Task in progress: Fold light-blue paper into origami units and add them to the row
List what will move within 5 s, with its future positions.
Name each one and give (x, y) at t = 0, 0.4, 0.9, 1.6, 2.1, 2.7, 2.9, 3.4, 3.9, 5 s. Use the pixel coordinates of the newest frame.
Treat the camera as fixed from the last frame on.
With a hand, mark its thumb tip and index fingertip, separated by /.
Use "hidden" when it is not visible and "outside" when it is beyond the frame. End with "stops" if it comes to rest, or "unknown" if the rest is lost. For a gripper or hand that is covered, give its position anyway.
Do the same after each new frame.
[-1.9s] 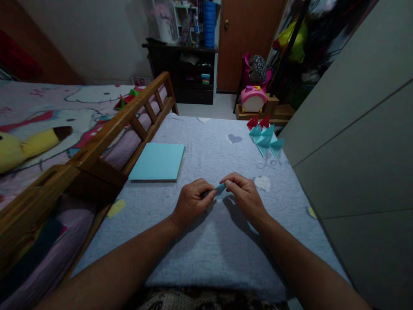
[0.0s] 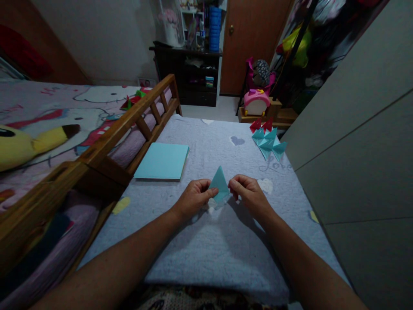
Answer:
light-blue folded origami paper: (220, 185) (220, 182) (219, 183) (218, 183) (221, 186) (220, 188) (222, 190) (222, 193) (222, 195) (217, 193)
left hand: (223, 190)/(219, 194) (220, 186)/(215, 177) (221, 186)/(219, 184) (221, 187)/(220, 184) (222, 190)/(217, 187) (221, 192)/(217, 187) (216, 193)/(219, 185) (216, 201)/(219, 182) (214, 200)/(218, 181) (214, 196)/(220, 190)
right hand: (228, 181)/(230, 191) (225, 185)/(225, 189) (222, 189)/(221, 192) (219, 197)/(221, 190) (219, 192)/(221, 192) (220, 195)/(222, 196) (224, 196)/(224, 198) (230, 196)/(226, 199) (229, 196)/(225, 198) (225, 197)/(217, 197)

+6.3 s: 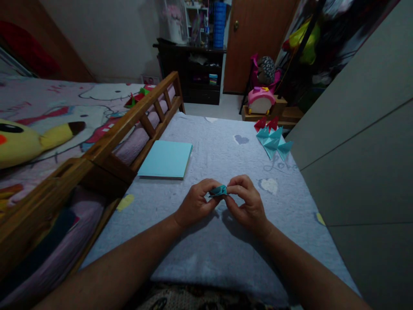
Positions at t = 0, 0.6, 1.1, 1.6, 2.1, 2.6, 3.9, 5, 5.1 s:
light-blue folded origami paper: (219, 191) (219, 193) (219, 195) (220, 193) (218, 194) (222, 197) (224, 198) (225, 204) (225, 205)
left hand: (223, 196)/(224, 195) (221, 194)/(223, 196) (221, 194)/(224, 197) (224, 198)/(226, 191) (224, 197)/(225, 197) (226, 197)/(224, 182) (225, 195)/(222, 196) (230, 207)/(226, 205) (230, 207)/(226, 206)
right hand: (227, 195)/(223, 193) (227, 195)/(224, 195) (228, 196)/(224, 196) (229, 197)/(226, 196) (229, 196)/(227, 197) (228, 189)/(225, 183) (226, 190)/(226, 191) (233, 194)/(234, 200) (233, 194)/(235, 201)

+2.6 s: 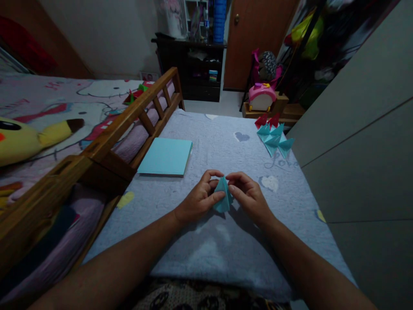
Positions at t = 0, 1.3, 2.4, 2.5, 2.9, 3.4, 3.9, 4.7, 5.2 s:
left hand: (226, 194)/(224, 179) (225, 193)/(222, 193) (230, 204)/(226, 203) (230, 205)/(226, 203) (230, 200)/(224, 201) (230, 198)/(225, 200) (224, 192)/(217, 185) (223, 191)/(226, 190) (222, 192)/(224, 190)
right hand: (228, 186)/(226, 180) (227, 187)/(227, 189) (234, 192)/(235, 197) (234, 191)/(235, 198) (230, 194)/(230, 194) (224, 193)/(226, 197) (220, 195)/(221, 192) (222, 192)/(223, 197) (222, 195)/(220, 199)

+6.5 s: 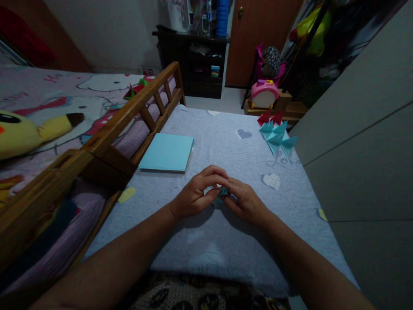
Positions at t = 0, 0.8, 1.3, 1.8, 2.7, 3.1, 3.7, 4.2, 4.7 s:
light-blue folded origami paper: (222, 194) (218, 201) (217, 203) (217, 204) (227, 190) (229, 189) (231, 189) (232, 183) (233, 186)
left hand: (220, 190)/(232, 190) (220, 192)/(227, 189) (218, 192)/(227, 188) (219, 192)/(223, 194) (229, 196)/(223, 200) (230, 196)/(225, 203) (229, 193)/(224, 201) stops
right hand: (224, 197)/(213, 190) (222, 198)/(215, 198) (221, 199)/(213, 199) (221, 199)/(214, 198) (227, 188)/(229, 194) (228, 186)/(231, 193) (239, 175)/(231, 181) (229, 182)/(233, 188) (243, 171)/(238, 176)

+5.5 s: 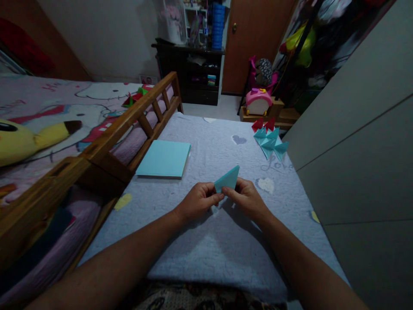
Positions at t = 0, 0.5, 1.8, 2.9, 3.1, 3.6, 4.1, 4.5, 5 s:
light-blue folded origami paper: (228, 181) (229, 190) (220, 186) (216, 198) (217, 198) (216, 198) (216, 198) (216, 195) (216, 194)
left hand: (226, 196)/(220, 203) (226, 202)/(219, 210) (214, 177)/(208, 175) (210, 200)/(222, 193) (211, 202)/(220, 194) (210, 206)/(219, 195) (212, 193)/(216, 195) (212, 189)/(212, 192) (211, 189)/(210, 192)
right hand: (222, 189)/(220, 190) (235, 176)/(233, 180) (228, 190)/(228, 186) (224, 199)/(219, 195) (223, 199)/(220, 194) (223, 199)/(219, 195) (224, 194)/(220, 194) (223, 189)/(222, 193) (221, 187)/(222, 191)

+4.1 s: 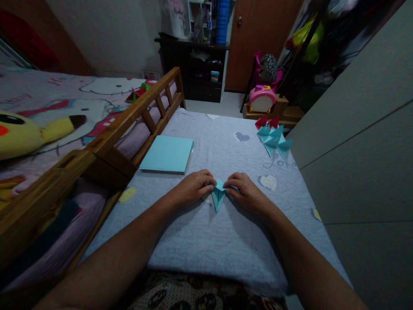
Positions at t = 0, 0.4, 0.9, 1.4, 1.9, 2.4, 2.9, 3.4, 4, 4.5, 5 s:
light-blue folded origami paper: (218, 194) (218, 191) (218, 190) (219, 189) (219, 190) (219, 189) (219, 189) (219, 189) (220, 187) (218, 185) (218, 188)
left hand: (214, 188)/(219, 191) (214, 185)/(214, 188) (214, 185)/(212, 188) (213, 185)/(215, 182) (215, 192)/(214, 194) (212, 194)/(212, 196) (208, 190)/(208, 194) (212, 188)/(211, 189) (215, 186)/(216, 185) (221, 177)/(221, 179) (216, 179)/(216, 176)
right hand: (226, 190)/(222, 190) (225, 185)/(224, 189) (223, 183)/(224, 187) (225, 184)/(226, 180) (224, 184)/(224, 185) (227, 184)/(225, 175) (231, 183)/(228, 181) (226, 185)/(227, 187) (226, 184)/(227, 186) (229, 191)/(220, 180) (225, 190)/(218, 184)

